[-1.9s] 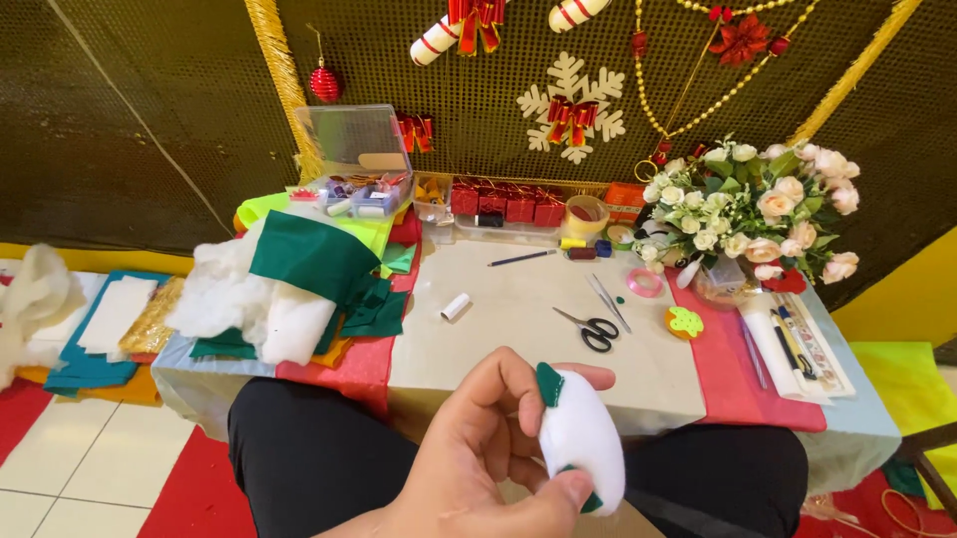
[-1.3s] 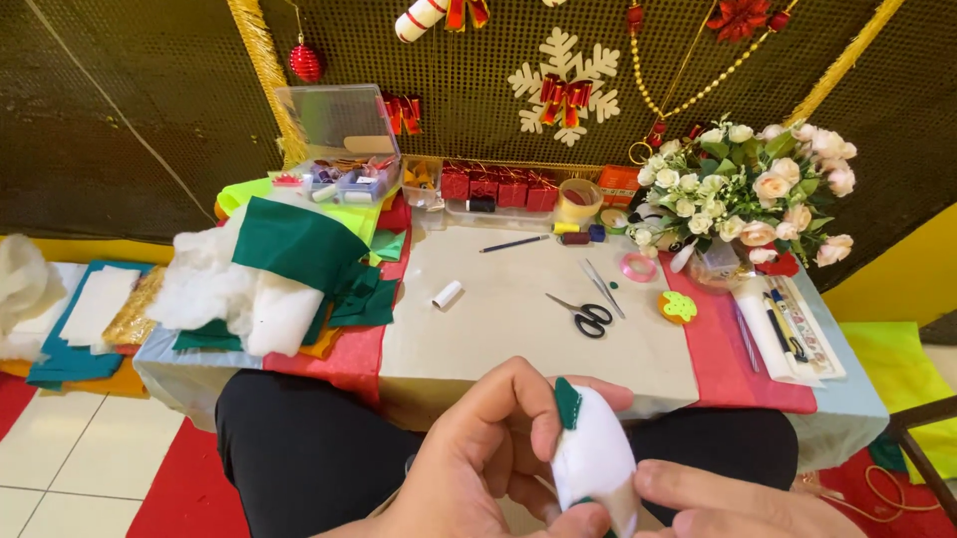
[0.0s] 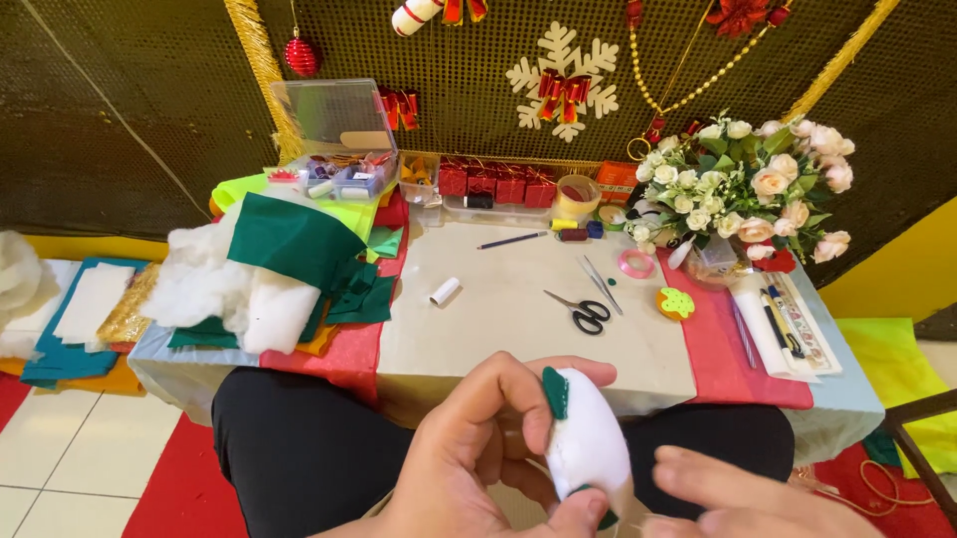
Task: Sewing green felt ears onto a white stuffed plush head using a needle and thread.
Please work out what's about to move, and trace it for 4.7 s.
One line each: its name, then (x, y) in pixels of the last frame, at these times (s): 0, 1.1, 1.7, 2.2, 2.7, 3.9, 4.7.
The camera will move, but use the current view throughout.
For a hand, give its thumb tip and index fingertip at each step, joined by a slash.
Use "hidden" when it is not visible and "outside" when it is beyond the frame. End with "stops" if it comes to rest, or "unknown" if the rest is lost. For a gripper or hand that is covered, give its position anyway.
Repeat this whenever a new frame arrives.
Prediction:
sewing needle with white thread: (637, 522) (604, 529) (605, 529) hidden hidden hidden hidden
left hand: (587, 516)/(527, 438) (581, 516)/(506, 437) (584, 519)/(507, 442) (586, 527)/(511, 446) (585, 532)/(514, 450) (571, 515)/(510, 438) (574, 517)/(530, 439)
right hand: outside/(706, 520) (644, 530)/(695, 535) (634, 527)/(687, 532) (632, 518)/outside (626, 527)/(646, 536) outside/(645, 536) (685, 524)/(686, 495)

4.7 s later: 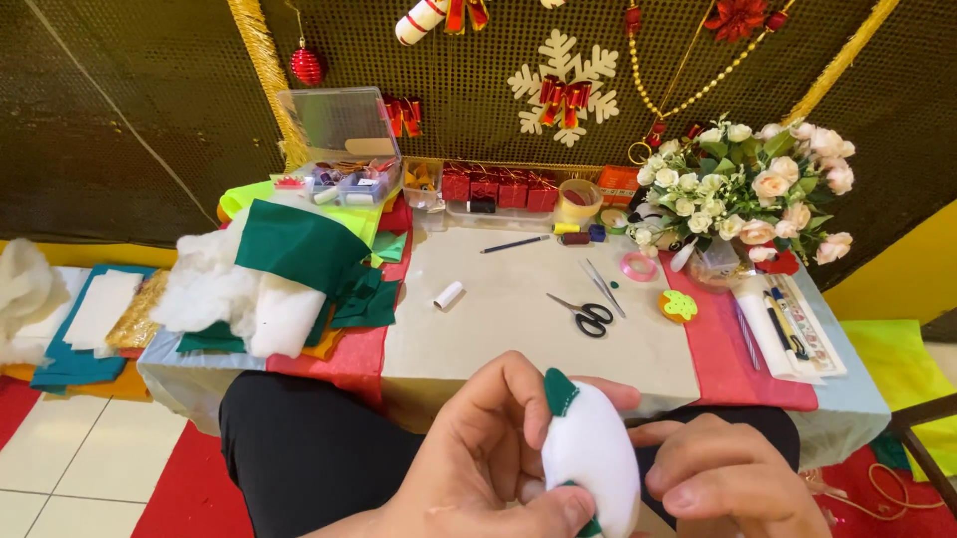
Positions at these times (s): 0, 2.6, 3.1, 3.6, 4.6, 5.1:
white plush head with green felt ears: (589, 453) (616, 484) (603, 469) (515, 367) (548, 405) (547, 405)
sewing needle with white thread: hidden (882, 82) (911, 114) (828, 211) (588, 491) (582, 488)
left hand: (570, 511)/(527, 434) outside/(568, 463) (594, 527)/(556, 454) (512, 422)/(466, 368) (528, 478)/(480, 399) (533, 478)/(480, 400)
right hand: (682, 518)/(682, 490) (911, 369)/(898, 373) (769, 510)/(761, 511) unknown

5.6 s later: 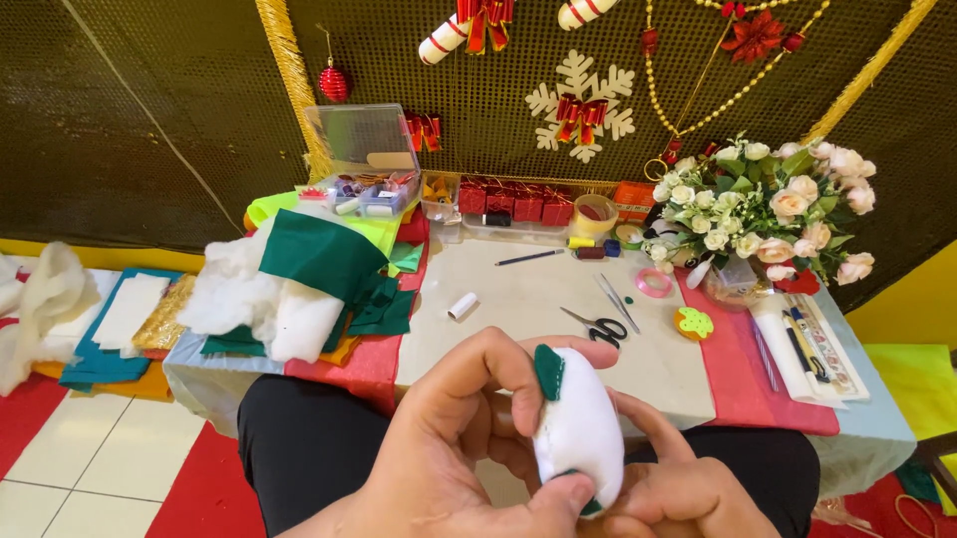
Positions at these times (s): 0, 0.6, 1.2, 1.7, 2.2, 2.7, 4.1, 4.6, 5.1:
white plush head with green felt ears: (577, 427) (584, 438) (590, 445) (599, 446) (589, 438) (598, 426) (562, 302) (558, 306) (537, 284)
sewing needle with white thread: (615, 455) (629, 402) hidden hidden hidden hidden hidden hidden hidden
left hand: (568, 501)/(514, 415) (571, 511)/(522, 434) (578, 527)/(526, 441) (582, 524)/(537, 447) (574, 512)/(531, 447) (586, 496)/(542, 439) (553, 353)/(523, 308) (551, 356)/(523, 313) (542, 345)/(496, 299)
right hand: (608, 527)/outside outside outside/(635, 517) (624, 533)/(657, 515) (731, 503)/(682, 485) (648, 485)/(695, 459) unknown

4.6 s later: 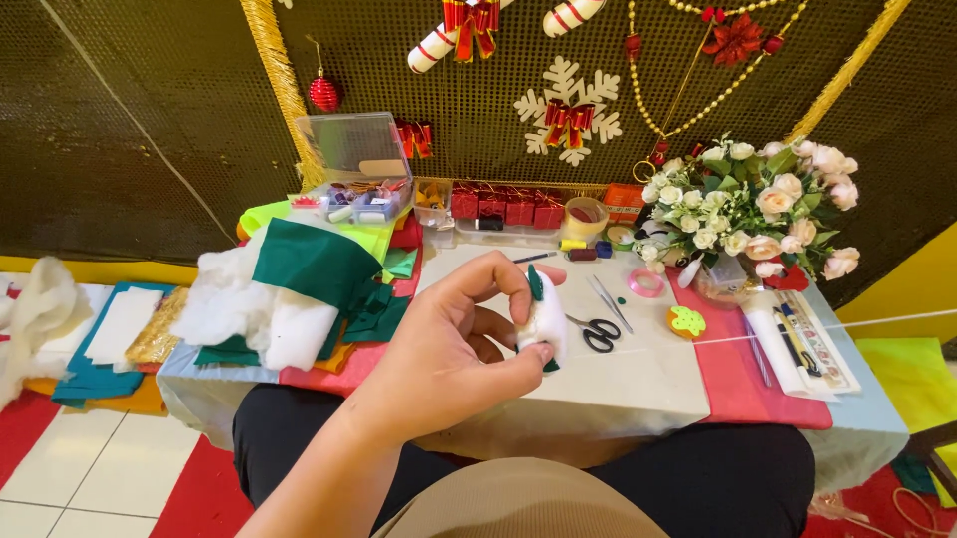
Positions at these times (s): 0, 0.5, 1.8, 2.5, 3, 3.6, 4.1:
white plush head with green felt ears: (543, 317) (520, 297) (522, 298) (505, 294) (503, 291) (495, 286) (528, 324)
sewing needle with white thread: hidden hidden (557, 378) (581, 416) (584, 421) (583, 420) hidden
left hand: (537, 366)/(509, 325) (527, 356)/(481, 313) (533, 368)/(480, 326) (516, 359)/(462, 321) (512, 356)/(458, 318) (505, 349)/(447, 309) (524, 395)/(480, 330)

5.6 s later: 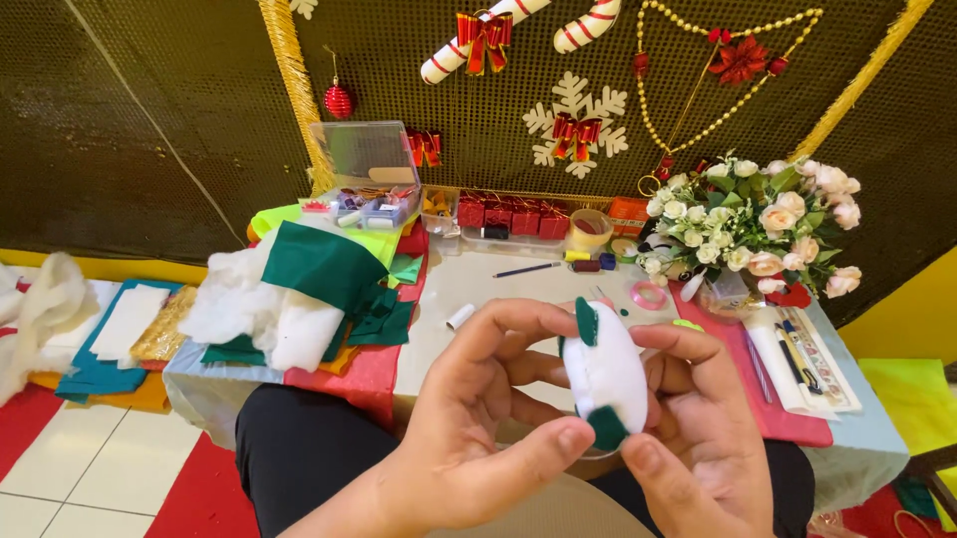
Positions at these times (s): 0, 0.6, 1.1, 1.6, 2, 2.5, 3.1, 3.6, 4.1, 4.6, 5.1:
white plush head with green felt ears: (604, 374) (571, 364) (576, 380) (577, 380) (580, 383) (579, 383) (592, 400) (599, 404) (602, 404) (589, 397) (587, 400)
sewing needle with white thread: hidden (587, 466) (598, 462) (596, 460) (596, 463) (594, 460) (603, 482) (604, 480) (606, 479) (607, 477) (615, 476)
left hand: (572, 441)/(568, 328) (566, 435)/(526, 333) (568, 455)/(527, 350) (567, 456)/(528, 353) (572, 458)/(534, 357) (574, 458)/(530, 359) (576, 468)/(546, 368) (582, 470)/(554, 373) (588, 467)/(560, 372) (583, 459)/(541, 371) (579, 460)/(539, 373)
right hand: (635, 442)/(638, 333) (678, 475)/(652, 433) (627, 487)/(606, 496) (630, 509)/(620, 496) (617, 507)/(630, 501) (627, 513)/(639, 488) (625, 514)/(642, 500) (633, 511)/(645, 496) (632, 504)/(643, 487) (626, 511)/(635, 478) (636, 502)/(650, 483)

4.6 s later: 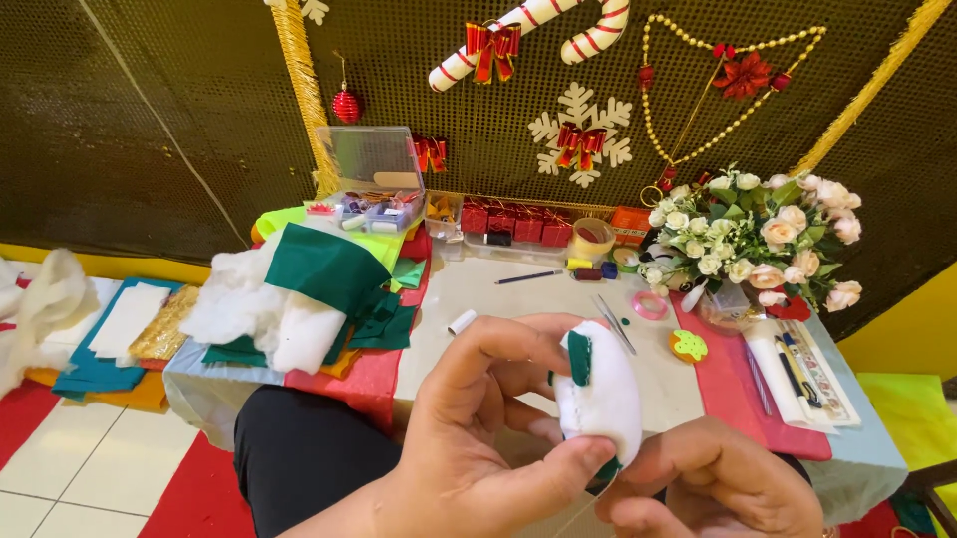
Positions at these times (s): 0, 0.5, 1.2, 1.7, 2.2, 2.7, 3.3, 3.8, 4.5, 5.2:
white plush head with green felt ears: (598, 400) (596, 403) (595, 401) (594, 398) (594, 395) (594, 394) (602, 408) (607, 408) (617, 413) (608, 378)
sewing needle with white thread: (612, 481) (618, 481) (625, 477) (623, 476) (624, 473) (621, 469) (626, 480) (628, 484) (626, 493) (590, 464)
left hand: (591, 462)/(551, 374) (587, 463)/(550, 376) (588, 461)/(548, 378) (585, 462)/(546, 372) (587, 459)/(548, 373) (589, 457)/(545, 378) (594, 465)/(558, 383) (600, 466)/(566, 384) (607, 469)/(574, 390) (596, 428)/(570, 355)
right hand: (630, 516)/(639, 484) (639, 507)/(653, 489) (645, 519)/(670, 494) (640, 517)/(669, 489) (643, 506)/(667, 498) (642, 506)/(657, 494) (646, 498)/(652, 482) (642, 501)/(652, 475) (646, 507)/(697, 481) (616, 451)/(675, 387)

